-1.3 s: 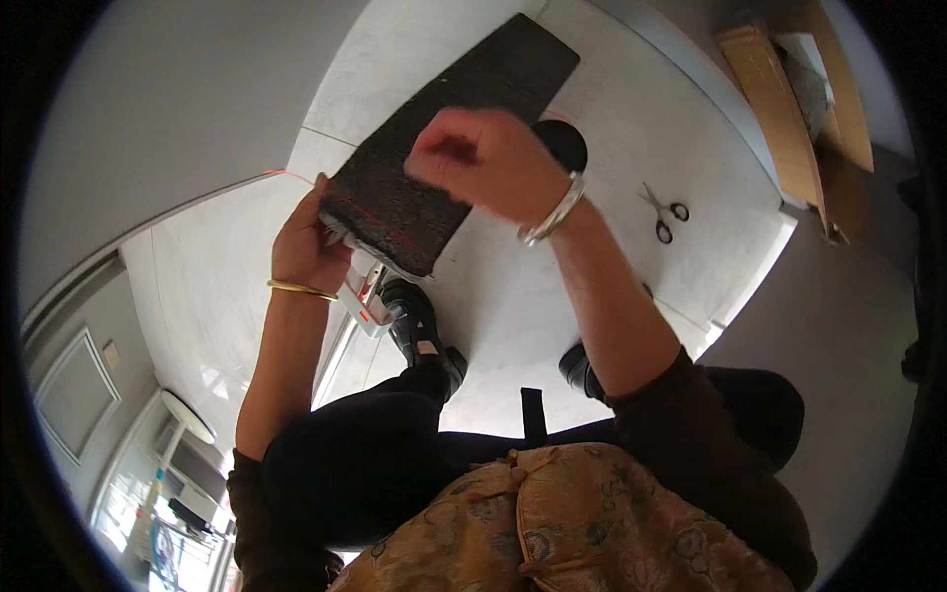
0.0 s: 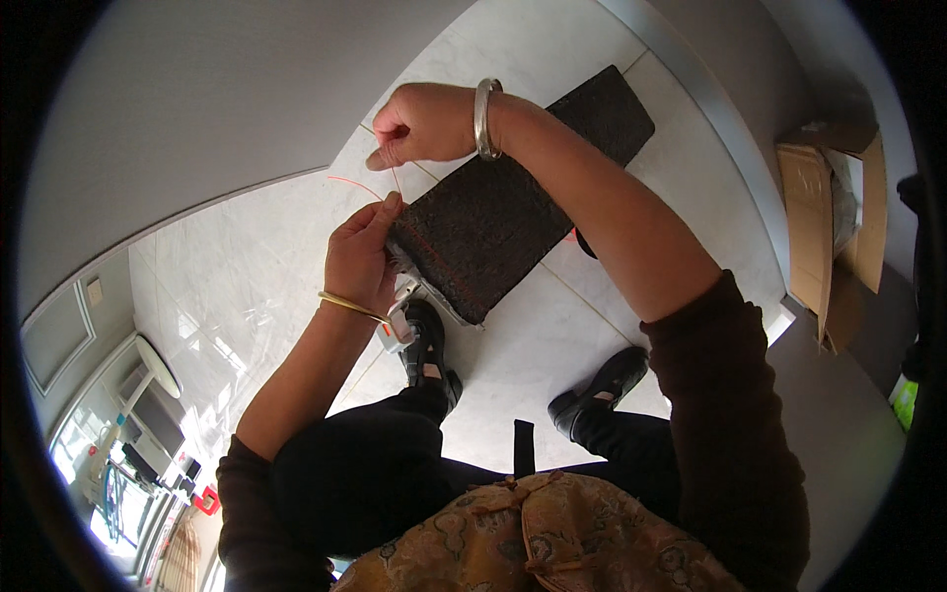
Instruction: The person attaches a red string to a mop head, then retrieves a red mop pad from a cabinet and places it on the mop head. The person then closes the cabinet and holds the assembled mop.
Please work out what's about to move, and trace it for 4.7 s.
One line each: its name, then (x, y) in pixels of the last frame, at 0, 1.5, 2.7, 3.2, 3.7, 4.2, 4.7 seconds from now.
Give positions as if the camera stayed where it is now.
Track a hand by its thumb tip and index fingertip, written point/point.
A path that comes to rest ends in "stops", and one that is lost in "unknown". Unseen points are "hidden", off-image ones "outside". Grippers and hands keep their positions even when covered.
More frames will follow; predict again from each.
flat mop with dark pad: (511, 207) (521, 205) (496, 171) (495, 169) (498, 168) (515, 175) (532, 177)
red string: (395, 178) (422, 221) (406, 221) (395, 211) (408, 225) (422, 223) (438, 220)
left hand: (387, 194)/(404, 202) (390, 166)/(403, 180) (360, 134)/(371, 142) (361, 141)/(372, 146) (373, 184)/(396, 175) (394, 198)/(422, 187) (413, 206)/(456, 203)
right hand: (376, 168)/(410, 158) (462, 266)/(449, 275) (443, 298)/(438, 292) (436, 287)/(431, 283) (454, 270)/(449, 266) (460, 264)/(454, 238) (470, 262)/(466, 231)

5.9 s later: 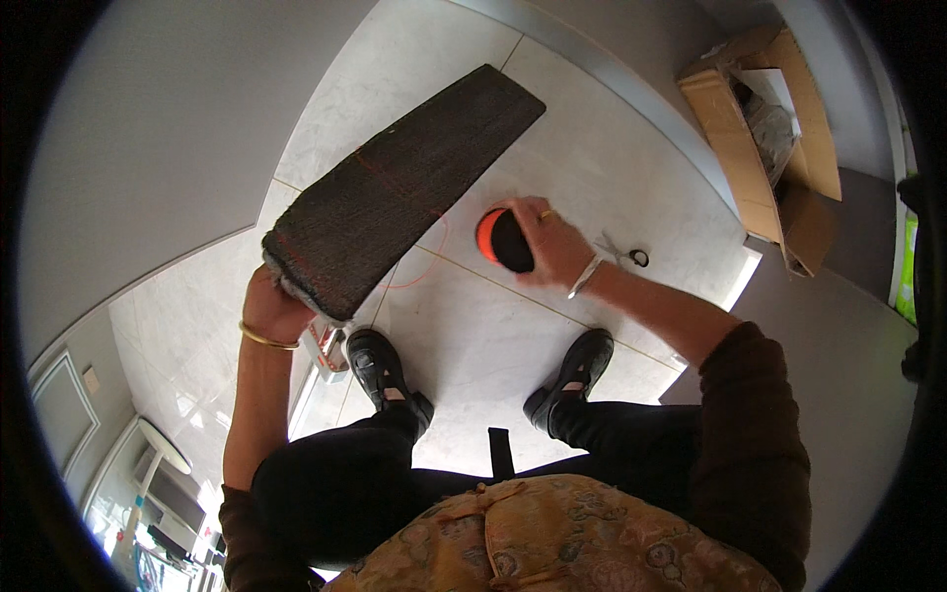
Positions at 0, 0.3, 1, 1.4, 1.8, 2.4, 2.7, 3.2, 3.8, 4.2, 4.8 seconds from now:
flat mop with dark pad: (392, 195) (366, 213) (296, 300) (268, 329) (266, 356) (267, 362) (298, 378) (346, 280) (299, 267) (301, 287) (338, 293)
spool of red string: (506, 238) (543, 193) (508, 162) (453, 128) (388, 103) (406, 149) (376, 59) (491, 158) (593, 269) (614, 274) (614, 274)
red string: (422, 252) (406, 229) (405, 313) (350, 362) (312, 403) (296, 420) (327, 432) (387, 282) (330, 253) (343, 227) (479, 214)
left hand: (283, 248)/(311, 231) (242, 276)/(276, 253) (127, 375)/(225, 279) (136, 418)/(201, 321) (116, 425)/(160, 340) (112, 451)/(131, 378) (115, 456)/(133, 391) (172, 311)/(229, 270) (150, 287)/(180, 230) (167, 288)/(207, 251) (194, 282)/(236, 267)
right hand: (517, 268)/(511, 198) (550, 201)/(559, 159) (503, 156)/(518, 142) (437, 131)/(471, 101) (370, 112)/(416, 91) (383, 159)/(406, 147) (373, 58)/(388, 60) (781, 27)/outside (591, 305)/(594, 229) (399, 197)/(365, 180) (544, 221)/(524, 224)

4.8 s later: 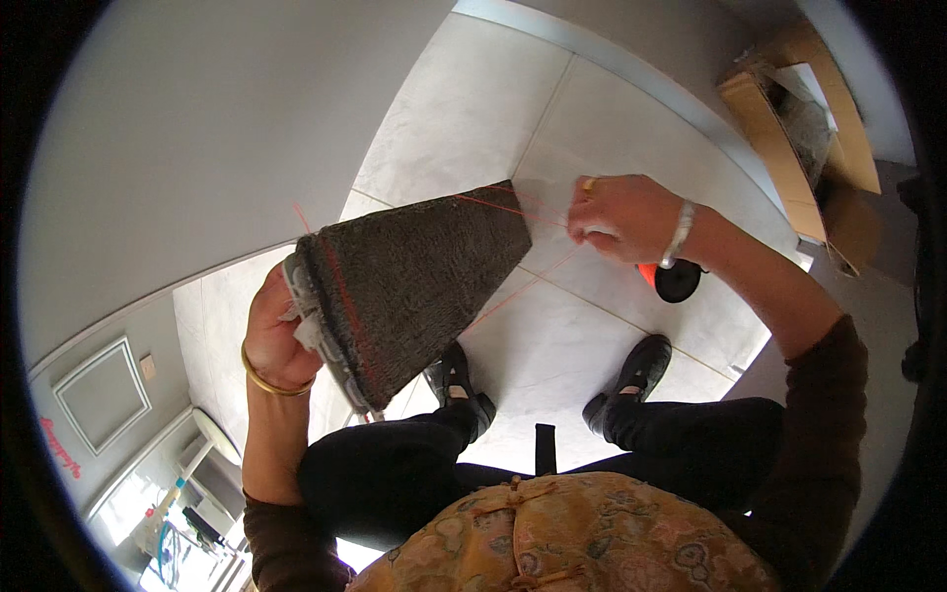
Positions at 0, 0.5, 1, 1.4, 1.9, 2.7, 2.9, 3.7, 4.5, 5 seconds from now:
flat mop with dark pad: (407, 281) (473, 329) (502, 338) (504, 337) (500, 330) (514, 324) (521, 308) (403, 328) (323, 304) (315, 199)
red string: (525, 219) (455, 228) (471, 277) (469, 281) (504, 353) (529, 305) (485, 246) (442, 247) (347, 310) (416, 280)
left hand: (286, 266)/(323, 256) (441, 404)/(432, 431) (544, 433)/(529, 446) (561, 435)/(550, 445) (561, 435)/(556, 448) (535, 363)/(520, 407) (508, 306)/(504, 350) (272, 342)/(308, 324) (181, 329)/(216, 310) (210, 175)/(239, 152)
right hand: (589, 227)/(572, 231) (486, 182)/(477, 179) (455, 262)/(437, 251) (497, 275)/(496, 264) (526, 360)/(541, 357) (510, 264)/(487, 261) (541, 216)/(499, 207) (502, 219)/(485, 200) (510, 301)/(507, 299) (476, 364)/(446, 324)

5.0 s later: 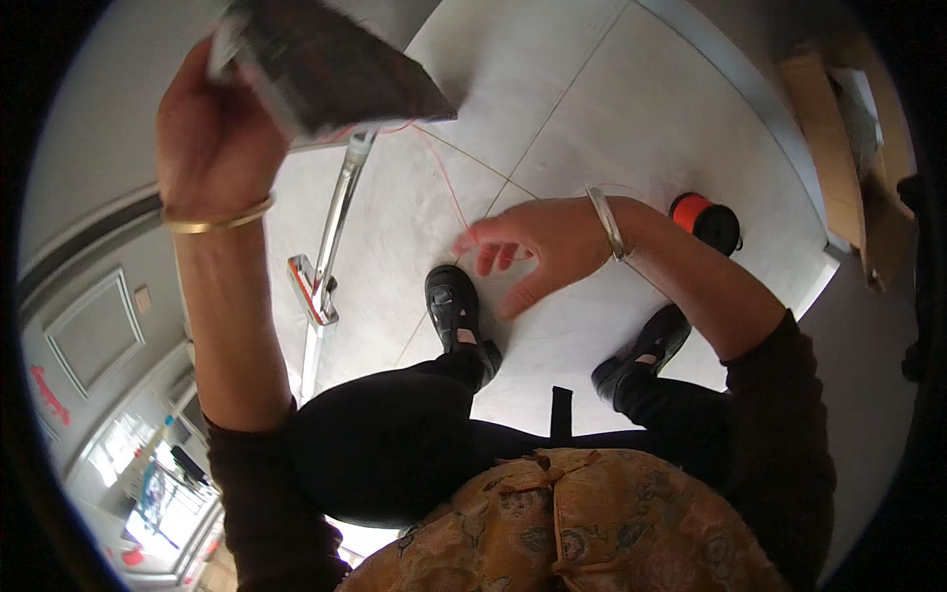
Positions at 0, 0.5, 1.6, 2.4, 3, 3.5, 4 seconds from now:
flat mop with dark pad: (333, 74) (486, 49) (485, 48) (658, 104) (561, 133) (470, 154) (436, 156)
red string: (448, 185) (465, 103) (557, 158) outside (466, 168) (524, 143) (503, 161)
left hand: (209, 43)/(248, 8) outside outside/(401, 3) outside/(627, 31) outside/(597, 9) (558, 220)/(553, 226) (489, 190)/(492, 197)
right hand: (503, 304)/(469, 254) (504, 156)/(505, 150) (633, 122)/(623, 110) outside (670, 48)/outside (578, 246)/(563, 217) (533, 178)/(530, 175)

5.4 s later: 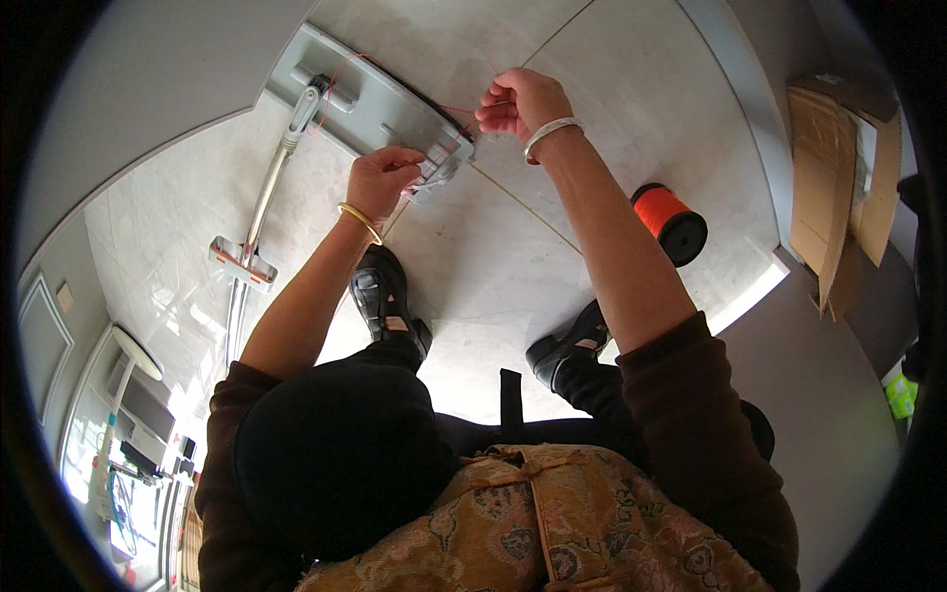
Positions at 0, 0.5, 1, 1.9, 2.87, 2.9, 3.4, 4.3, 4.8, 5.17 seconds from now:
flat mop with dark pad: (370, 107) (365, 112) (365, 112) (365, 112) (365, 112) (365, 112) (365, 112) (372, 127) stops
red string: (456, 110) (478, 113) (470, 117) (472, 115) (439, 112) (445, 108) (471, 118) (435, 171) (452, 162) (462, 141)
left hand: (417, 166)/(420, 162) (394, 195)/(391, 182) (383, 197)/(376, 196) (384, 193)/(382, 190) (379, 175)/(380, 176) (378, 176)/(380, 177) (351, 183)/(358, 183) (389, 195)/(398, 215) (399, 211)/(403, 226) (391, 215)/(399, 225)
right hand: (500, 76)/(492, 89) (414, 150)/(418, 153) (410, 161)/(413, 162) (408, 157)/(407, 160) (458, 120)/(460, 123) (465, 113)/(464, 116) (499, 84)/(495, 89) (441, 143)/(458, 143) (480, 155)/(490, 168) (499, 182)/(506, 175)

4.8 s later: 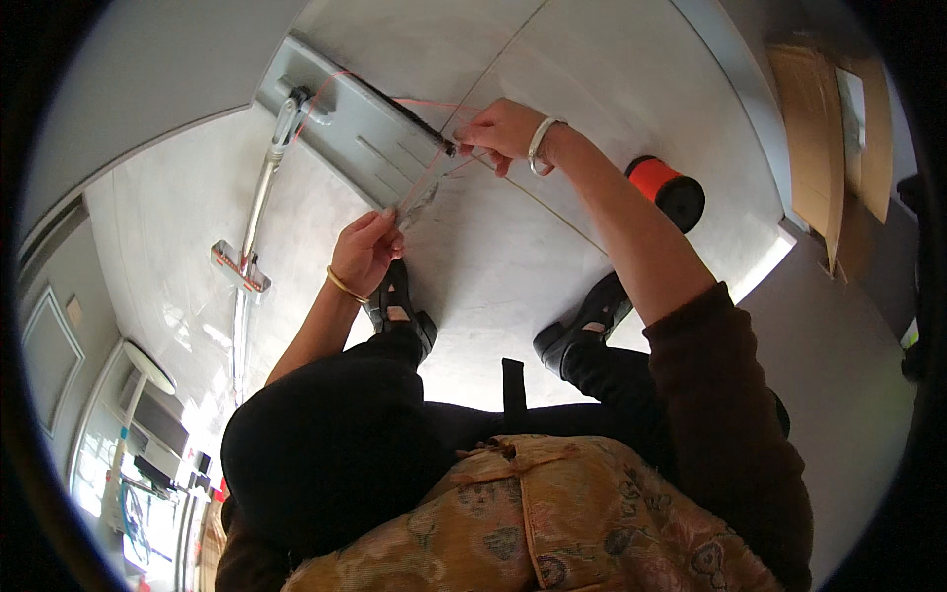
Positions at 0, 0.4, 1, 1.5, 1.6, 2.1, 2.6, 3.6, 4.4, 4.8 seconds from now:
red string: (432, 155) (440, 135) (420, 159) (412, 172) (410, 174) (408, 170) (408, 168) (410, 169) (412, 168) (419, 156)
left hand: (385, 208)/(390, 222) (377, 213)/(386, 222) (360, 206)/(379, 223) (368, 202)/(378, 212) (370, 207)/(379, 216) (374, 209)/(385, 213) (374, 209)/(388, 211) (379, 211)/(384, 220) (381, 205)/(390, 211) (385, 214)/(382, 221)
right hand: (457, 146)/(470, 158) (481, 172)/(487, 164) (447, 121)/(453, 120) (424, 126)/(432, 132) (425, 127)/(434, 132) (427, 126)/(437, 132) (426, 126)/(437, 130) (426, 126)/(439, 132) (431, 129)/(438, 115) (454, 114)/(459, 108)

